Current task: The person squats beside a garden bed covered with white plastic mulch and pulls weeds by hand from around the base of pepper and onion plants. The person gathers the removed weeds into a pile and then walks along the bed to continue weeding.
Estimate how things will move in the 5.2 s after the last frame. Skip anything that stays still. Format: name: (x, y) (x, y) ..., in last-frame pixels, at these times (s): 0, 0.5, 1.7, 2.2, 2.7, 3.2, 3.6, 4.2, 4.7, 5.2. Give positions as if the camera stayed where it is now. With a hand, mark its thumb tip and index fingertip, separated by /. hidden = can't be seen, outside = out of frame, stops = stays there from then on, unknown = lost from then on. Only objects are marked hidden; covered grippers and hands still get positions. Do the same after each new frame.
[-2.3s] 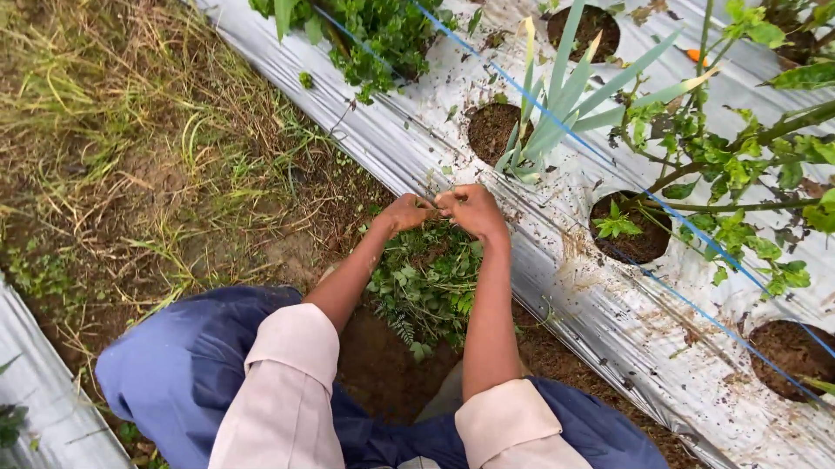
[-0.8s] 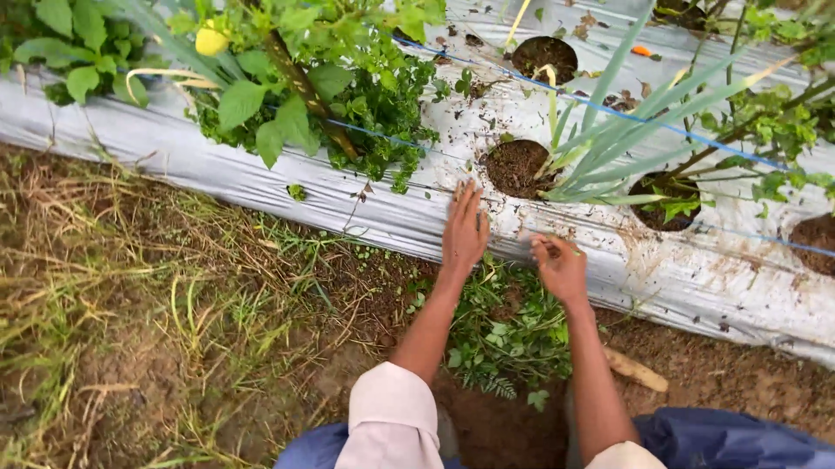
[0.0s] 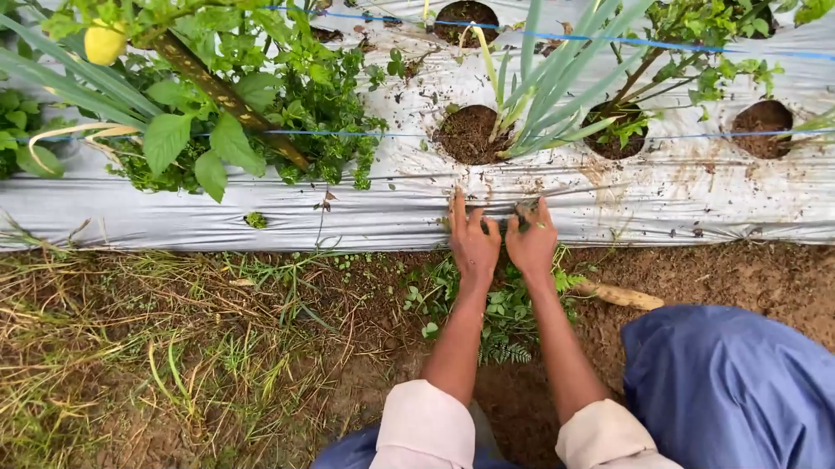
bundle of leafy green weeds: (496, 310) (496, 310) (496, 310) (493, 298) (496, 294) (492, 291) (497, 294) (488, 279) (505, 284) (527, 268)
wooden-handled sickle: (611, 294) (611, 294) (624, 331) (600, 335) (597, 378) (594, 380) (593, 391) (615, 397) (601, 397) (583, 384)
left hand: (484, 219)/(483, 215) (538, 224)/(526, 205) (496, 285)/(487, 274) (468, 288)/(421, 292) (495, 291)/(457, 314) (513, 297)/(491, 322) (513, 314)/(477, 330) (500, 306)/(468, 320) (513, 306)/(486, 331) (546, 284)/(510, 289)
right hand: (509, 220)/(539, 199) (569, 273)/(564, 264) (577, 315)/(574, 293) (577, 320)/(578, 311) (571, 332)/(569, 331) (574, 331)/(569, 332) (567, 339)/(567, 349) (584, 333)/(582, 344) (586, 338)/(581, 346) (587, 323)/(579, 327)

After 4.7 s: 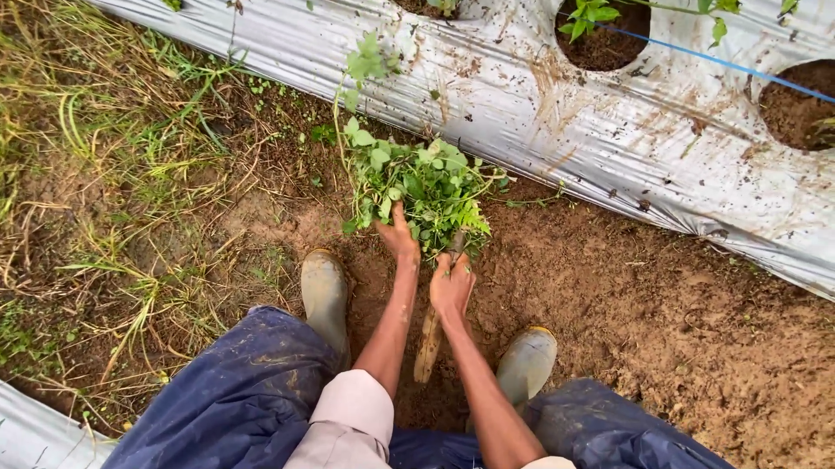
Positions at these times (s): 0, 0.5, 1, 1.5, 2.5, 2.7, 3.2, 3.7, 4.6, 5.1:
bundle of leafy green weeds: (417, 185) (452, 179) (444, 177) (417, 192) (442, 191) (457, 191) (443, 185) (424, 164) (357, 106) hidden
wooden-handled sickle: (433, 319) (438, 305) (445, 302) (435, 318) (447, 320) (449, 318) (448, 315) (455, 308) outside hidden
left hand: (395, 202)/(374, 220) (435, 192)/(411, 187) (446, 176)/(395, 152) (414, 191)/(372, 180) (438, 197)/(393, 167) (467, 192)/(427, 169) (446, 195)/(407, 172) (428, 167)/(376, 155) (339, 94)/(213, 57) unknown
right hand: (447, 261)/(441, 268) (469, 253)/(464, 256) (468, 244)/(458, 250) (442, 255)/(436, 258) (463, 262)/(456, 264) (469, 261)/(462, 262) (457, 252)/(461, 257) (463, 223)/(464, 225) (462, 286)/(518, 269) unknown

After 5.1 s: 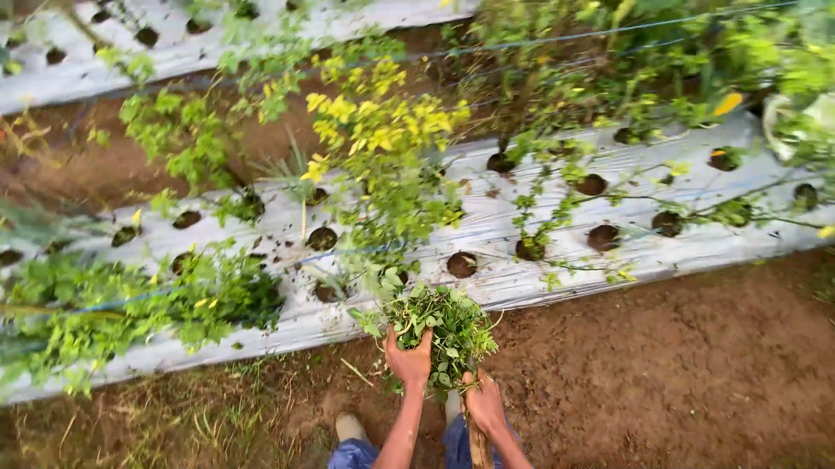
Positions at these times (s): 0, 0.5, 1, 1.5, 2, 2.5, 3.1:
bundle of leafy green weeds: (434, 332) (576, 309) (678, 307) (785, 304) outside outside outside
wooden-handled sickle: (476, 436) (569, 458) (619, 417) (683, 375) (786, 386) outside outside
left hand: (431, 330)/(392, 323) (573, 307)/(528, 283) (685, 301)/(645, 265) (790, 296)/(753, 256) outside outside outside
right hand: (465, 371)/(474, 363) (594, 372)/(578, 373) (673, 366)/(650, 363) (759, 350)/(722, 347) outside outside outside

